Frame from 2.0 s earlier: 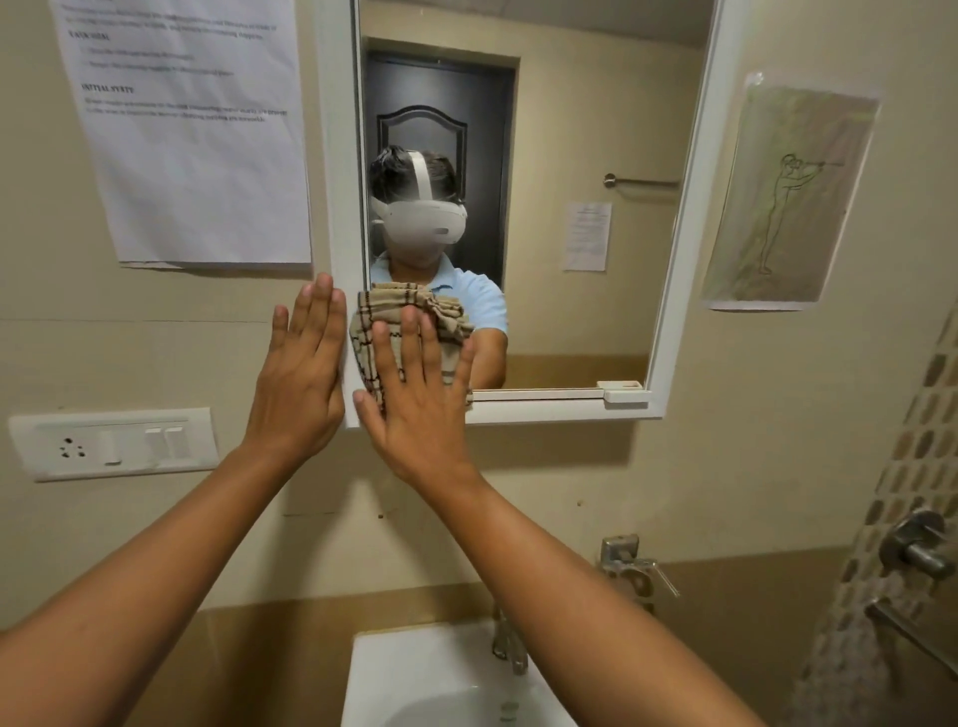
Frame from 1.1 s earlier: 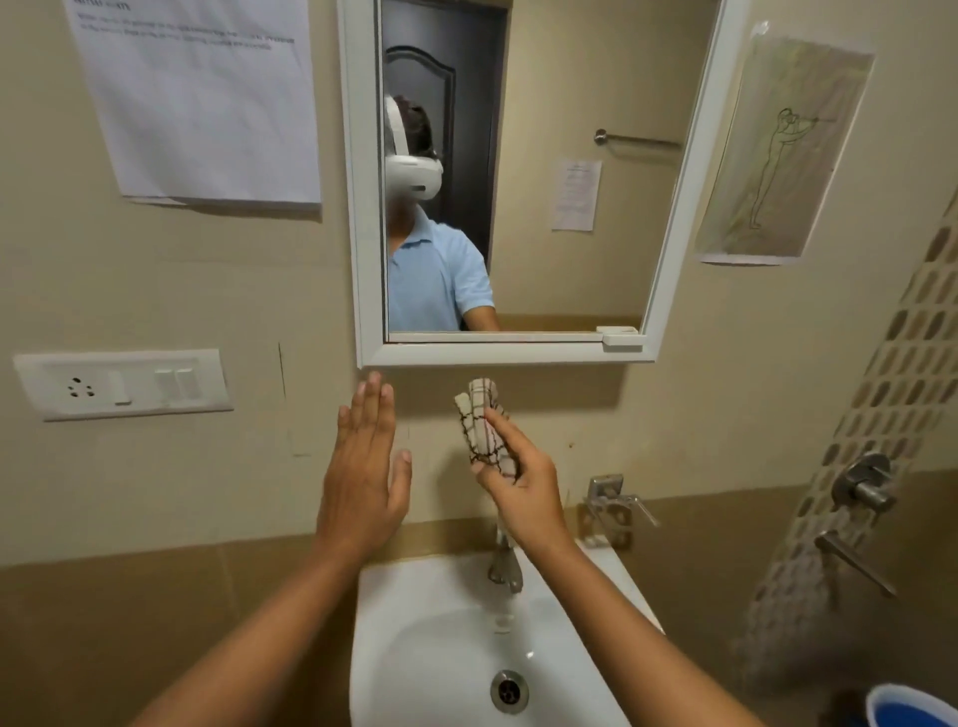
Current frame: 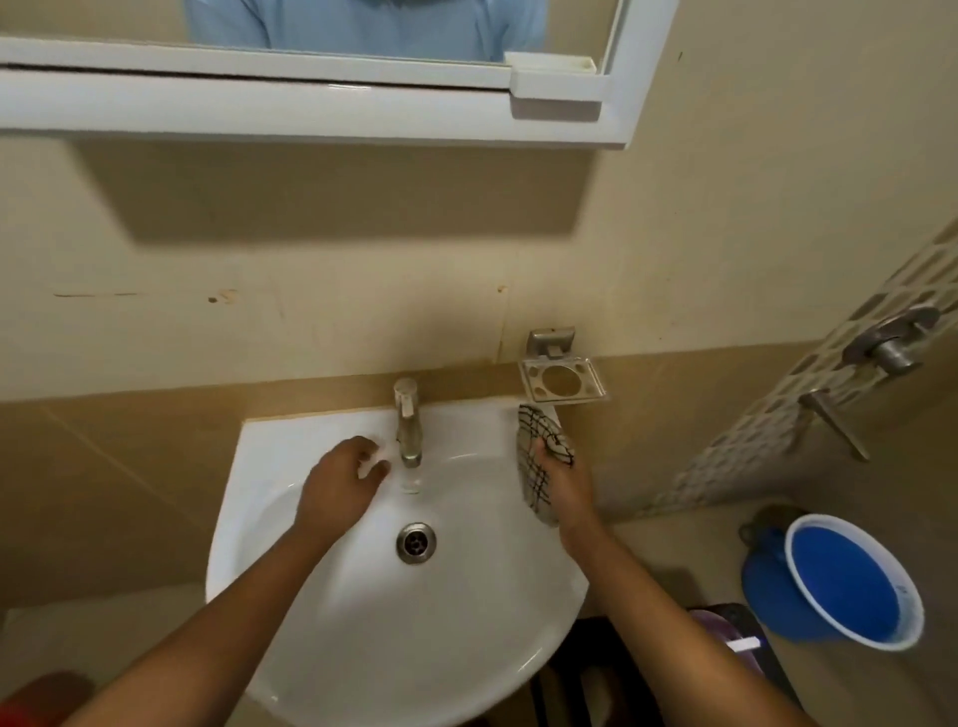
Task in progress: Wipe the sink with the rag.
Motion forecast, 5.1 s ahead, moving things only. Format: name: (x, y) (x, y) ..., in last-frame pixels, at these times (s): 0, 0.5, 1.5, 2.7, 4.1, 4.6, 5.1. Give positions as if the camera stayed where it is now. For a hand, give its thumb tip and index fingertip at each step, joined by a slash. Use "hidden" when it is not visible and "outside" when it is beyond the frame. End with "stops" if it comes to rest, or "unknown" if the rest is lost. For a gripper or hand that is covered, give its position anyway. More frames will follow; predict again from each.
cream plaid rag: (540, 457) (457, 423) (483, 415) (363, 427) (233, 520) (293, 673) (372, 722)
left hand: (389, 463)/(378, 452) (370, 461)/(329, 421) (338, 475)/(307, 436) (275, 486)/(262, 440) (148, 570)/(176, 549) (209, 647)/(221, 600) (224, 651)/(228, 604)
right hand: (534, 442)/(533, 428) (417, 457)/(434, 414) (461, 446)/(471, 417) (332, 452)/(352, 425) (201, 571)/(202, 517) outside/(280, 680) outside/(360, 677)

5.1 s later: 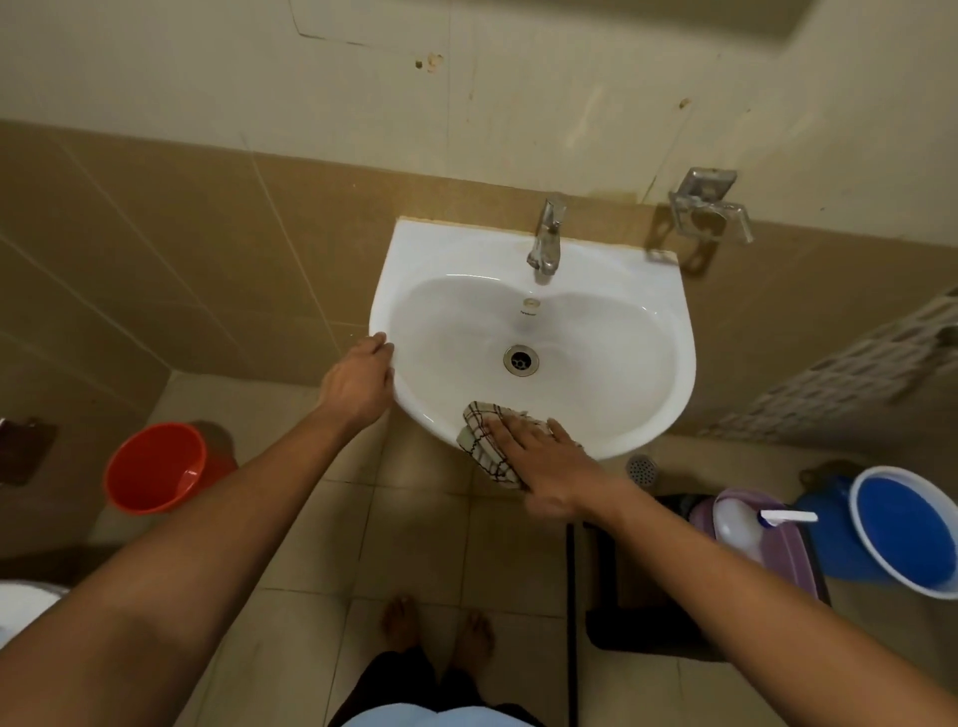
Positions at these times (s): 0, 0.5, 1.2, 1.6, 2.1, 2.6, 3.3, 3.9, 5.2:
cream plaid rag: (494, 441) (415, 404) (524, 447) (658, 394) (646, 313) (622, 376) (438, 360) (575, 386) (515, 302)
left hand: (386, 369)/(386, 343) (386, 366)/(385, 341) (401, 399)/(407, 383) (420, 405)/(419, 387) (416, 402)/(417, 369) (388, 344)/(389, 294) (388, 335)/(391, 294) (389, 339)/(390, 297) (394, 333)/(392, 293)
right hand: (511, 479)/(490, 409) (397, 434)/(422, 374) (502, 485)/(515, 428) (623, 416)/(628, 390) (617, 351)/(621, 303) (595, 391)/(594, 373) (407, 366)/(433, 349) (577, 412)/(560, 379) (497, 318)/(514, 319)

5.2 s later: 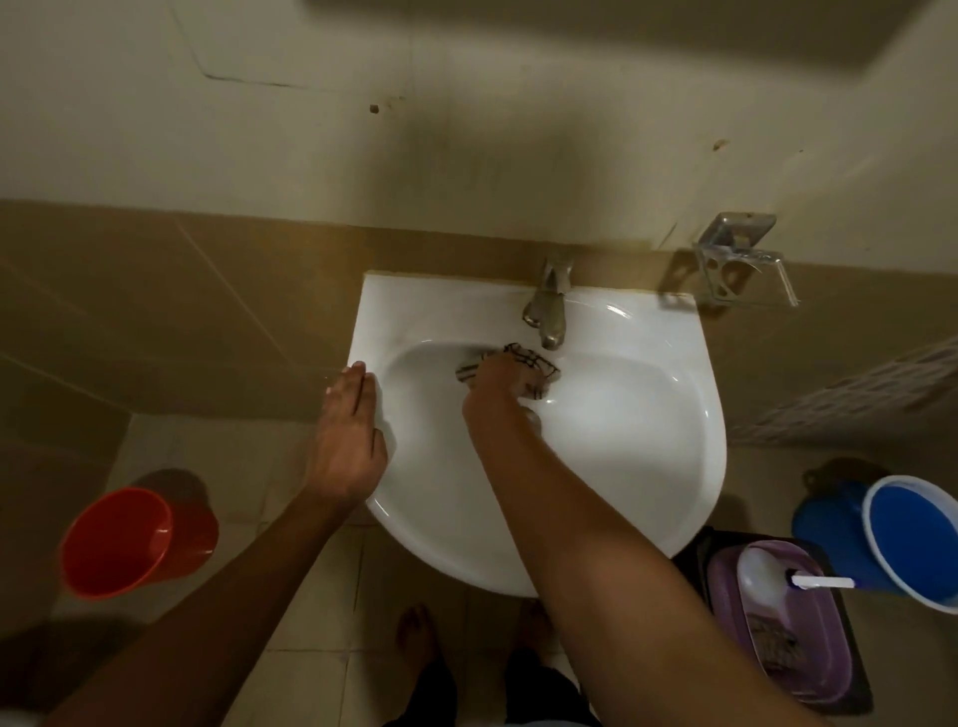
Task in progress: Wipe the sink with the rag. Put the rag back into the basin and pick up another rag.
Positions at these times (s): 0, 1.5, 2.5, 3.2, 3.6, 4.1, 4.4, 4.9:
cream plaid rag: (512, 369) (414, 488) (574, 612) (644, 582) (609, 500) (771, 564) (870, 625) outside
left hand: (371, 430)/(366, 378) (366, 430)/(363, 377) (601, 567)/(593, 517) (657, 534)/(658, 508) (602, 477)/(602, 450) (714, 524)/(752, 511) (883, 558)/(853, 576) outside
right hand: (493, 392)/(512, 387) (416, 497)/(421, 488) (573, 558)/(549, 539) (731, 550)/(636, 515) (629, 489)/(615, 460) (775, 593)/(803, 546) (894, 637)/(918, 637) outside

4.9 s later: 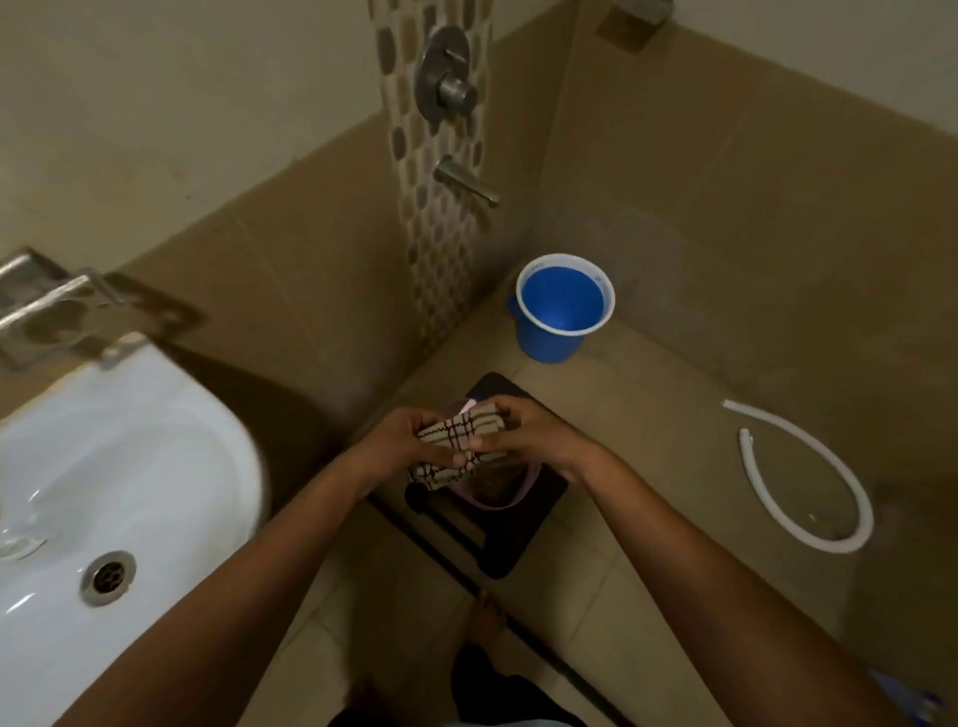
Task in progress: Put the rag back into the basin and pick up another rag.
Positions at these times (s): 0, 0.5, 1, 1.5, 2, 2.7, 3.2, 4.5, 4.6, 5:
cream plaid rag: (457, 445) (478, 465) (477, 468) (467, 479) (443, 482) (498, 469) (508, 474) (504, 458) stops
brown and purple checked rag: hidden hidden hidden hidden (486, 460) (540, 494) (531, 509) (538, 464) (537, 451) (499, 421)
left hand: (466, 466)/(464, 444) (484, 468)/(489, 449) (480, 472)/(482, 453) (473, 485)/(474, 465) (446, 489)/(450, 469) (501, 462)/(497, 452) (509, 469)/(508, 462) (505, 468)/(526, 449) (506, 476)/(532, 445) (477, 432)/(489, 415)
right hand: (470, 442)/(469, 422) (490, 448)/(490, 429) (495, 478)/(494, 447) (482, 489)/(473, 450) (487, 458)/(496, 450) (539, 499)/(541, 505) (534, 512)/(532, 509) (536, 471)/(535, 466) (535, 459)/(532, 452) (515, 410)/(494, 416)

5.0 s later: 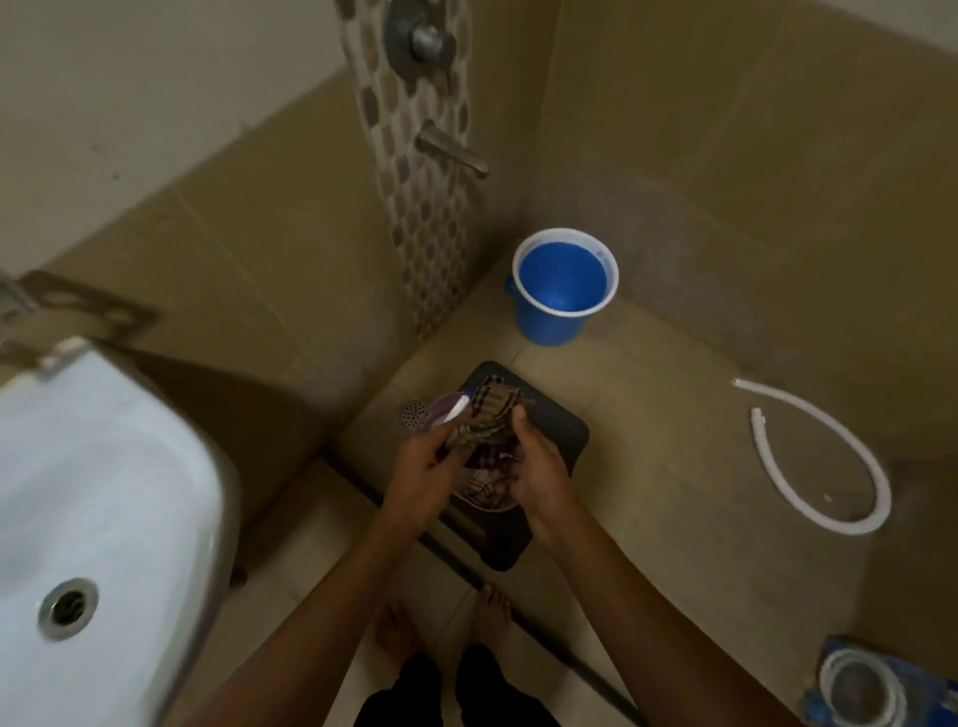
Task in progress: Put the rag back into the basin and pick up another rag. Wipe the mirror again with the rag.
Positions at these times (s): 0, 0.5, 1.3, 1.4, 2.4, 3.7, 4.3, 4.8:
brown and purple checked rag: (491, 427) (273, 451) outside outside outside hidden hidden hidden
left hand: (467, 440)/(481, 420) (226, 426)/(255, 425) outside outside outside unknown
right hand: (510, 413)/(487, 420) (299, 463)/(318, 445) outside outside outside unknown

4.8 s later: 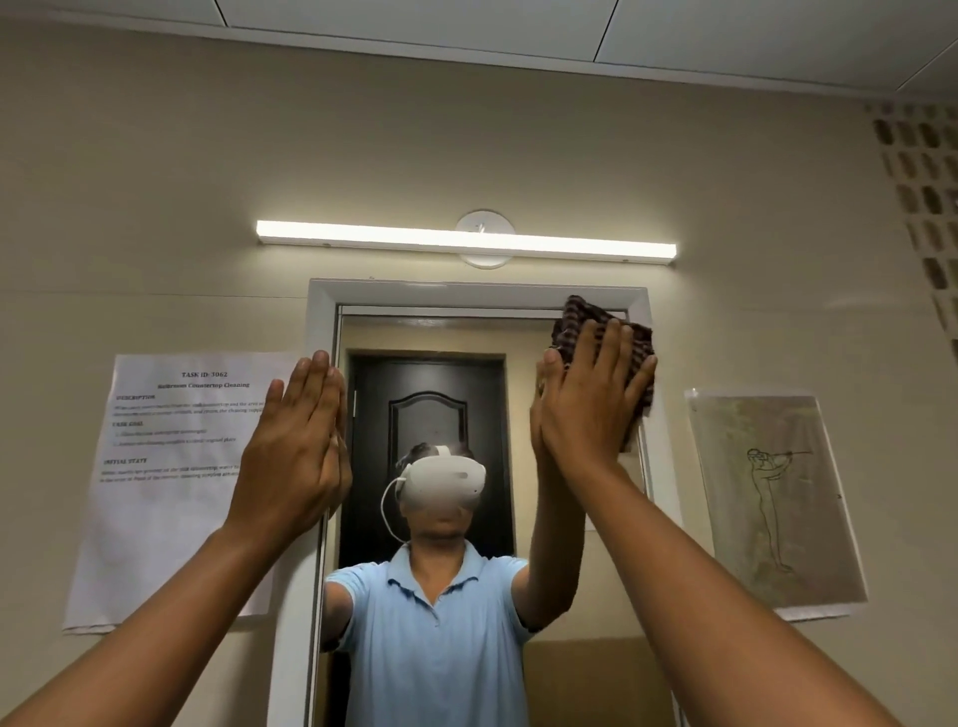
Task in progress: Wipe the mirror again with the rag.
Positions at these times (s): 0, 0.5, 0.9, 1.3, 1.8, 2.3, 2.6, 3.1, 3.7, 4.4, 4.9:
brown and purple checked rag: (602, 352) (383, 347) (570, 345) (499, 349) (377, 352) (373, 532) (405, 425) (472, 522) (550, 382) (595, 427) (579, 584)
left hand: (334, 433)/(333, 367) (330, 434)/(328, 367) (329, 439)/(329, 368) (326, 437)/(330, 368) (320, 437)/(314, 374) (295, 523)/(292, 449) (292, 532)/(302, 451) (299, 538)/(313, 456) (308, 544)/(310, 463) (322, 580)/(313, 494) (305, 603)/(308, 516)
right hand: (554, 353)/(593, 322) (345, 382)/(361, 327) (533, 361)/(560, 321) (459, 365)/(484, 316) (344, 380)/(353, 328) (334, 592)/(342, 516) (373, 473)/(379, 411) (442, 579)/(442, 508) (524, 409)/(535, 356) (563, 455)/(585, 401) (538, 611)/(574, 550)

